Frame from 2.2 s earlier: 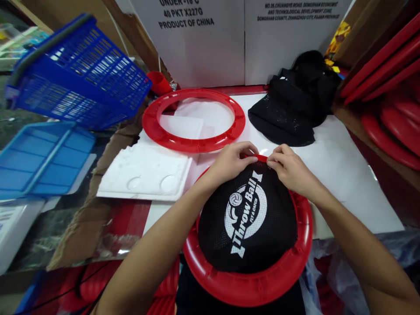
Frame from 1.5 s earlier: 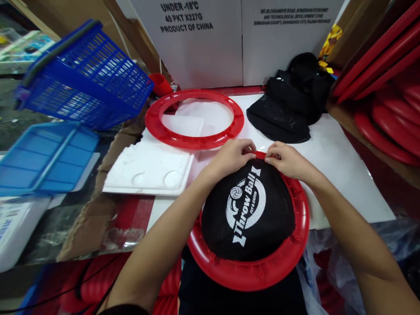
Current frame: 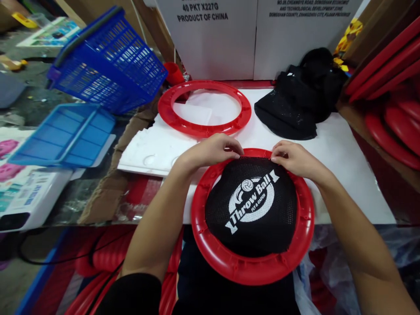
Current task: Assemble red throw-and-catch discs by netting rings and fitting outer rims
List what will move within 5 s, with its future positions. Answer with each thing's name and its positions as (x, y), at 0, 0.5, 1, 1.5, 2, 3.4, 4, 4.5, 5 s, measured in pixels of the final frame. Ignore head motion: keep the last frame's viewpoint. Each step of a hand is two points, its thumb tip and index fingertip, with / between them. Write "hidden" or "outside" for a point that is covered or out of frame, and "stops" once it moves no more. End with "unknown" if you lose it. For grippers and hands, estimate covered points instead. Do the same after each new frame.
red plastic ring: (253, 217) (248, 219) (250, 218) (251, 217) (255, 222) (253, 226) (254, 219) (252, 214) (252, 214)
black Throw Ball mesh net: (251, 207) (246, 208) (248, 208) (250, 206) (253, 210) (256, 216) (258, 210) (257, 204) (257, 204)
left hand: (238, 157)/(243, 158) (239, 155)/(246, 157) (252, 159)/(254, 161) (251, 156)/(254, 153) (252, 159)/(260, 161) (253, 177)/(251, 172) (246, 165)/(244, 164) (247, 152)/(246, 156) (245, 153)/(245, 156)
right hand: (272, 159)/(273, 164) (264, 158)/(264, 160) (263, 158)/(264, 162) (263, 157)/(263, 159) (269, 162)/(269, 164) (276, 180)/(268, 178) (276, 180)/(277, 176) (279, 163)/(282, 165) (277, 158)/(278, 164)

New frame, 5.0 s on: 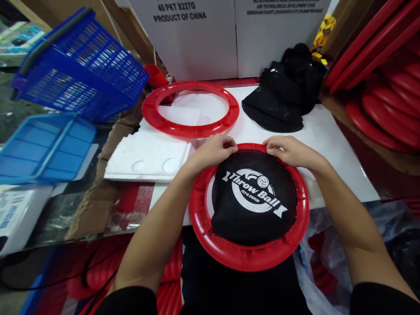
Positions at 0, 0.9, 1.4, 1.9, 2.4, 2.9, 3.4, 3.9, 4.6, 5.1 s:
red plastic ring: (249, 207) (249, 208) (249, 208) (251, 209) (251, 209) (256, 217) (250, 213) (246, 215) stops
black Throw Ball mesh net: (253, 197) (253, 197) (253, 198) (254, 198) (255, 198) (257, 206) (252, 204) (248, 204) stops
left hand: (237, 149)/(237, 152) (252, 148)/(251, 150) (247, 151)/(255, 154) (247, 148)/(250, 151) (247, 148)/(251, 150) (242, 158)/(242, 161) (242, 149)/(243, 153) (236, 151)/(240, 155) (235, 153)/(239, 152) (234, 155)/(242, 161)
right hand: (267, 151)/(269, 156) (265, 149)/(266, 153) (265, 151)/(266, 155) (257, 149)/(259, 152) (254, 146)/(254, 149) (256, 152)/(261, 157) (253, 152)/(255, 155) (250, 153)/(252, 155) (244, 151)/(244, 153) (243, 152)/(245, 156)

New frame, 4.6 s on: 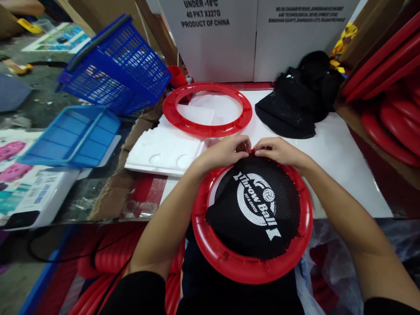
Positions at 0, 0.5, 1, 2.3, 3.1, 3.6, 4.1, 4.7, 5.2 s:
red plastic ring: (252, 217) (251, 218) (250, 219) (249, 219) (248, 217) (248, 217) (263, 197) (265, 195) (258, 197)
black Throw Ball mesh net: (254, 207) (253, 207) (253, 208) (252, 208) (250, 206) (250, 207) (265, 191) (268, 191) (262, 191)
left hand: (246, 155)/(249, 154) (245, 157)/(251, 163) (247, 166)/(250, 161) (240, 164)/(249, 160) (242, 157)/(243, 161) (243, 160)/(240, 160) (254, 173)/(246, 161) (258, 157)/(254, 158) (271, 154)/(273, 148)
right hand: (254, 154)/(253, 156) (253, 155)/(254, 158) (262, 158)/(263, 162) (253, 156)/(255, 159) (249, 154)/(252, 158) (249, 154)/(251, 158) (287, 149)/(286, 153) (277, 158)/(275, 156) (274, 146)/(274, 147)

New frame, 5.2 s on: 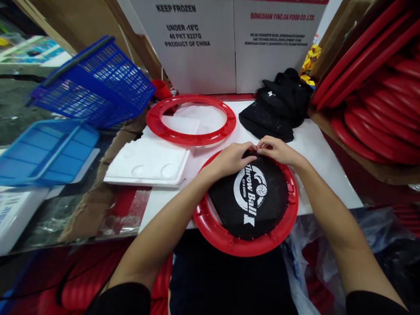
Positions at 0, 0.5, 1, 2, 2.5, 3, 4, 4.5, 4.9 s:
red plastic ring: (245, 201) (244, 204) (244, 204) (242, 211) (239, 214) (243, 203) (237, 212) (238, 210) (243, 208)
black Throw Ball mesh net: (249, 195) (247, 197) (247, 198) (244, 204) (242, 207) (246, 198) (239, 207) (240, 205) (245, 203)
left hand: (254, 159)/(257, 154) (248, 164)/(255, 160) (246, 164)/(251, 164) (238, 162)/(250, 162) (235, 167)/(248, 165) (233, 166)/(237, 161) (222, 179)/(215, 172) (213, 165)/(211, 166) (211, 164)/(212, 162)
right hand: (257, 152)/(257, 153) (259, 155)/(260, 159) (259, 155)/(260, 158) (246, 157)/(245, 158) (244, 156)/(242, 160) (251, 153)/(252, 157) (246, 171)/(241, 169) (245, 171)/(248, 170) (247, 170)/(247, 168)

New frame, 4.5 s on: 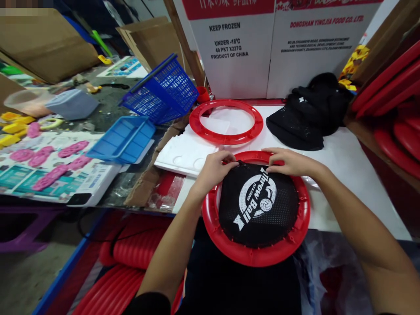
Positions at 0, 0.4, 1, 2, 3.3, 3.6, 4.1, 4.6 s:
red plastic ring: (256, 209) (261, 208) (261, 229) (261, 224) (259, 220) (258, 222) (258, 225) (259, 222)
black Throw Ball mesh net: (258, 204) (263, 204) (264, 224) (265, 218) (263, 213) stops
left hand: (237, 163)/(235, 163) (236, 161)/(237, 159) (246, 167)/(249, 165) (269, 181)/(268, 176) (259, 167)/(265, 166) (258, 169)/(258, 165) (254, 164)/(255, 166) (253, 162)/(252, 161)
right hand: (267, 172)/(270, 171) (269, 172)/(269, 170) (267, 159)/(267, 162) (273, 172)/(271, 174) (267, 160)/(266, 163) (258, 164)/(255, 168) (256, 161)/(256, 164) (260, 162)/(258, 165)

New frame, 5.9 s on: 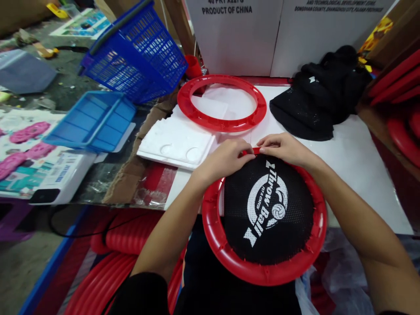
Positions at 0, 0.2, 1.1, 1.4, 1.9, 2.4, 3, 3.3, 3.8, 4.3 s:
red plastic ring: (264, 217) (263, 218) (261, 218) (261, 220) (262, 219) (265, 218) (267, 218) (267, 216) (244, 221) (246, 220)
black Throw Ball mesh net: (268, 209) (267, 211) (265, 212) (265, 212) (266, 211) (268, 211) (269, 211) (268, 209) (244, 215) (246, 213)
left hand: (254, 156)/(254, 157) (256, 164)/(259, 161) (252, 160)/(264, 158) (257, 159)/(262, 157) (257, 159)/(261, 156) (249, 161)/(250, 159) (242, 161)/(242, 164) (238, 160)/(238, 165) (248, 159)/(246, 164) (254, 165)/(255, 161)
right hand: (260, 152)/(261, 155) (268, 159)/(265, 161) (272, 160)/(265, 159) (273, 161)/(266, 160) (268, 160)/(263, 160) (263, 154)/(256, 154) (248, 157)/(246, 158) (249, 157)/(248, 159) (257, 157)/(258, 161) (256, 157)/(256, 160)

